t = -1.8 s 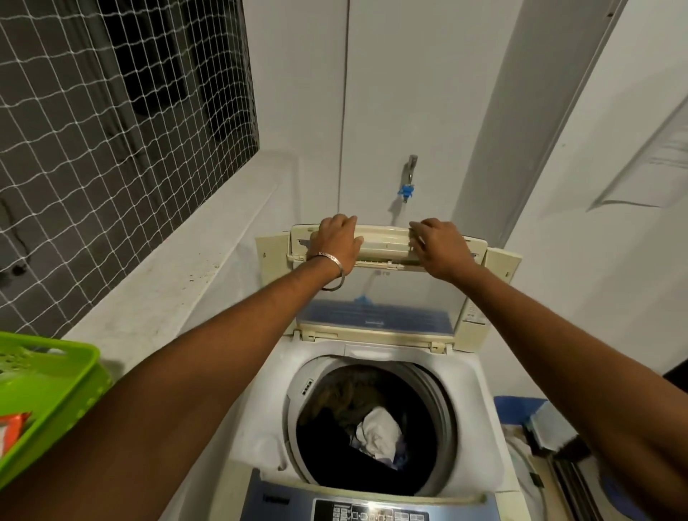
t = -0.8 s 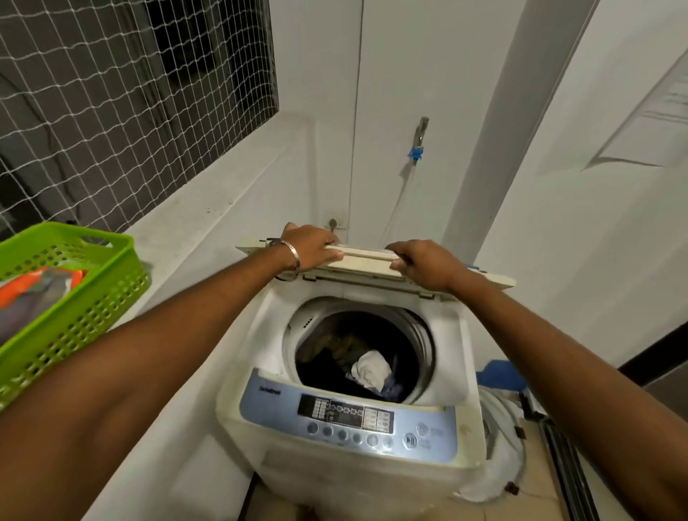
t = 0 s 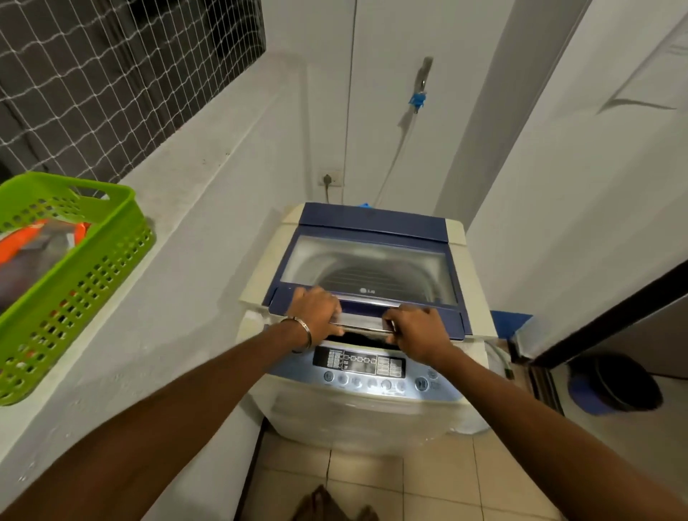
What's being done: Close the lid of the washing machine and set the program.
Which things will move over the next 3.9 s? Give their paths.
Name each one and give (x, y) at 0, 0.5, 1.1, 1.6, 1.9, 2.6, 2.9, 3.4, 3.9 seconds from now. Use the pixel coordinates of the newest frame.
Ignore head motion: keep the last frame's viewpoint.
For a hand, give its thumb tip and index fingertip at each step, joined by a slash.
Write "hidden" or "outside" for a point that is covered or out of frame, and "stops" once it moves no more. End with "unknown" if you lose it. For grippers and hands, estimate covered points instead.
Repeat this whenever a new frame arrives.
left hand: (344, 331)/(331, 323) (356, 353)/(333, 340) (354, 367)/(333, 325) (342, 358)/(339, 326) (346, 355)/(341, 334) (344, 407)/(340, 368) (339, 434)/(340, 380) (337, 422)/(338, 372) (344, 450)/(342, 375)
right hand: (388, 337)/(389, 328) (375, 344)/(382, 336) (365, 367)/(385, 330) (362, 362)/(375, 346) (362, 366)/(373, 343) (356, 425)/(360, 395) (360, 459)/(358, 439) (372, 479)/(373, 460) (380, 469)/(379, 450)

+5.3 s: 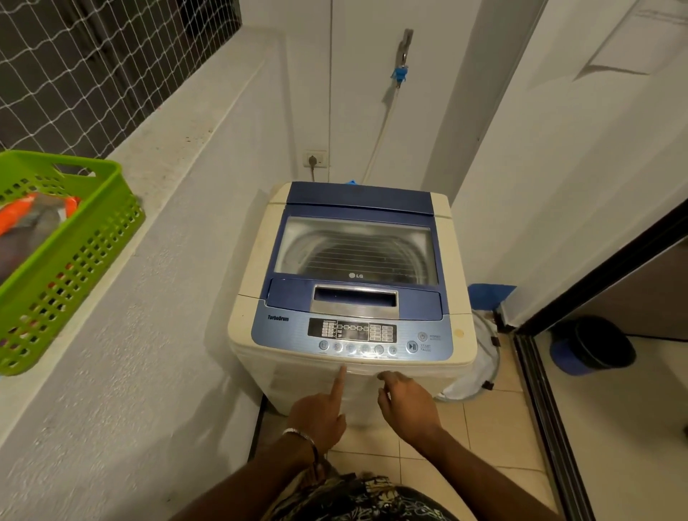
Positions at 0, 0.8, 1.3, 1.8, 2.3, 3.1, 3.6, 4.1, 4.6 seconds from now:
left hand: (345, 410)/(341, 359) (348, 370)/(351, 350) (355, 373)/(356, 352) (340, 367)/(339, 361) (334, 370)/(334, 361) (328, 369)/(330, 355) (330, 369)/(333, 352) stops
right hand: (382, 389)/(377, 374) (425, 374)/(418, 351) (429, 387)/(417, 356) (406, 382)/(401, 358) (392, 398)/(388, 381) (409, 401)/(408, 379) (407, 395)/(406, 379) (402, 407)/(406, 404) (396, 409)/(403, 410)

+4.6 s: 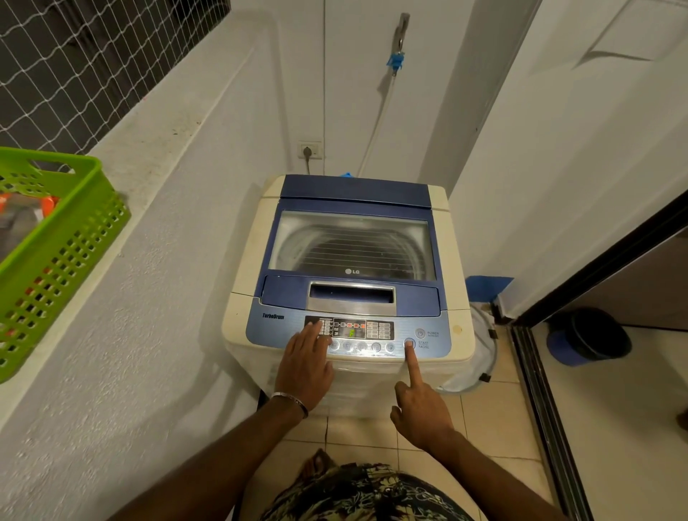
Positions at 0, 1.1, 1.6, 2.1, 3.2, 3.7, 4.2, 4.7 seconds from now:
left hand: (325, 369)/(327, 347) (325, 369)/(327, 333) (325, 368)/(327, 334) (324, 367)/(327, 332) (324, 363)/(327, 329) (327, 362)/(329, 328) (329, 362)/(330, 328) (331, 342)/(330, 311)
right hand: (394, 407)/(401, 408) (393, 405)/(399, 404) (392, 407)/(399, 406) (385, 404)/(395, 397) (407, 384)/(410, 372) (410, 391)/(414, 375) (406, 387)/(411, 378) (398, 348)/(407, 340)

